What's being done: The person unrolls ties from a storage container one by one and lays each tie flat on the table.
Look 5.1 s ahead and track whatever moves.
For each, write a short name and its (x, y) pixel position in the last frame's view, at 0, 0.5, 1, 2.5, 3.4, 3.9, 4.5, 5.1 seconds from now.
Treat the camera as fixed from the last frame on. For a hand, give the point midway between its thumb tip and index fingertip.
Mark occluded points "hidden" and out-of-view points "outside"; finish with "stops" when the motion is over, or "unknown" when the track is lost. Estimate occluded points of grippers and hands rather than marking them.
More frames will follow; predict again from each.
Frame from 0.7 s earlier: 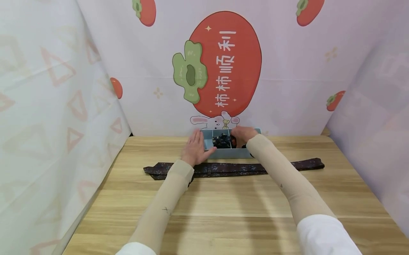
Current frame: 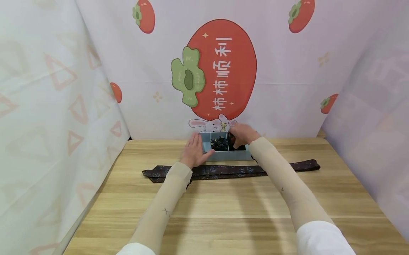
black tie with orange flowers: (233, 142) (236, 137) (237, 151) (223, 195) (221, 197) (220, 197) (228, 194) (235, 193)
left hand: (207, 143) (207, 143) (207, 143) (203, 144) (213, 196) stops
right hand: (234, 144) (233, 133) (242, 149) (238, 192) (218, 189) (216, 195) (234, 189) (258, 185)

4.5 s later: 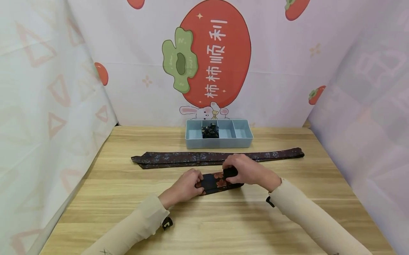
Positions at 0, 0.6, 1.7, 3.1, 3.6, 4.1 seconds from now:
black tie with orange flowers: (219, 181) (225, 180) (210, 183) (217, 183) (220, 182) (213, 183)
left hand: (203, 186) (203, 186) (187, 187) (183, 188) (183, 188) (176, 188)
right hand: (225, 176) (248, 172) (218, 177) (249, 174) (259, 174) (241, 177)

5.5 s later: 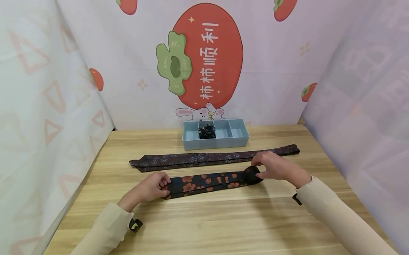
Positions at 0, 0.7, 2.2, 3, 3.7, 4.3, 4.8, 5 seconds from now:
left hand: (168, 190) (169, 190) (156, 192) (155, 192) (148, 191) stops
right hand: (255, 173) (261, 171) (257, 174) (263, 170) (252, 177) (274, 172) (280, 171) (278, 170)

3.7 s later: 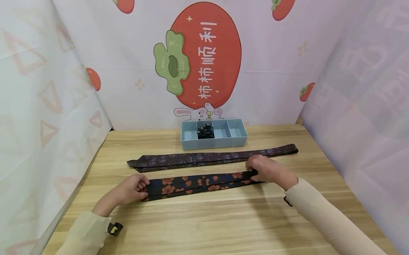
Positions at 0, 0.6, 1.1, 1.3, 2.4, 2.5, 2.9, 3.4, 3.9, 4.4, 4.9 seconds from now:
black tie with orange flowers: (203, 183) (209, 183) (211, 182) (211, 183) (214, 182) stops
left hand: (146, 192) (146, 192) (146, 192) (147, 192) (147, 191) (147, 191) (147, 191) (147, 191) (143, 191) (138, 190) (136, 190)
right hand: (251, 177) (272, 171) (279, 170) (276, 169) (286, 165) (289, 165) (292, 165) (284, 169) (293, 163) (298, 162) (295, 160)

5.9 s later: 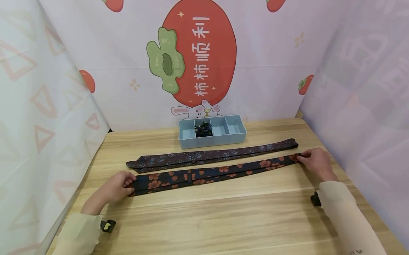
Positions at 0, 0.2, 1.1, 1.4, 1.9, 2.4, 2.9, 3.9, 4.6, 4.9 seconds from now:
navy tie with blue and yellow pattern: (203, 130) (203, 130) (203, 130) (203, 130) (201, 130) (200, 132) (201, 129) (214, 128) (232, 175) (231, 185)
left hand: (133, 187) (133, 185) (170, 138) (184, 130) (189, 130) stops
right hand: (302, 158) (301, 157) (230, 125) (209, 124) (200, 131) (202, 135) (201, 132) (213, 128) (237, 176) (234, 186)

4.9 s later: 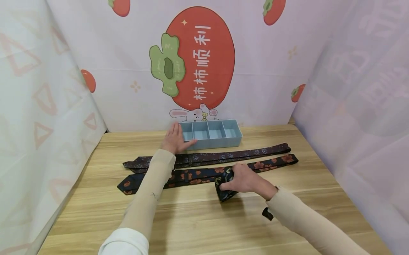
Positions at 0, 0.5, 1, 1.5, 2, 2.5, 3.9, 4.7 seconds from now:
navy tie with blue and yellow pattern: (226, 186) (226, 189) (226, 189) (222, 192) (229, 189) (225, 189) (222, 189) (220, 191)
left hand: (188, 133) (188, 133) (189, 140) (217, 185) (230, 193) (217, 196) (204, 197) (204, 197)
right hand: (229, 187) (228, 191) (233, 186) (236, 183) (241, 181) (239, 180) (233, 172) (229, 185)

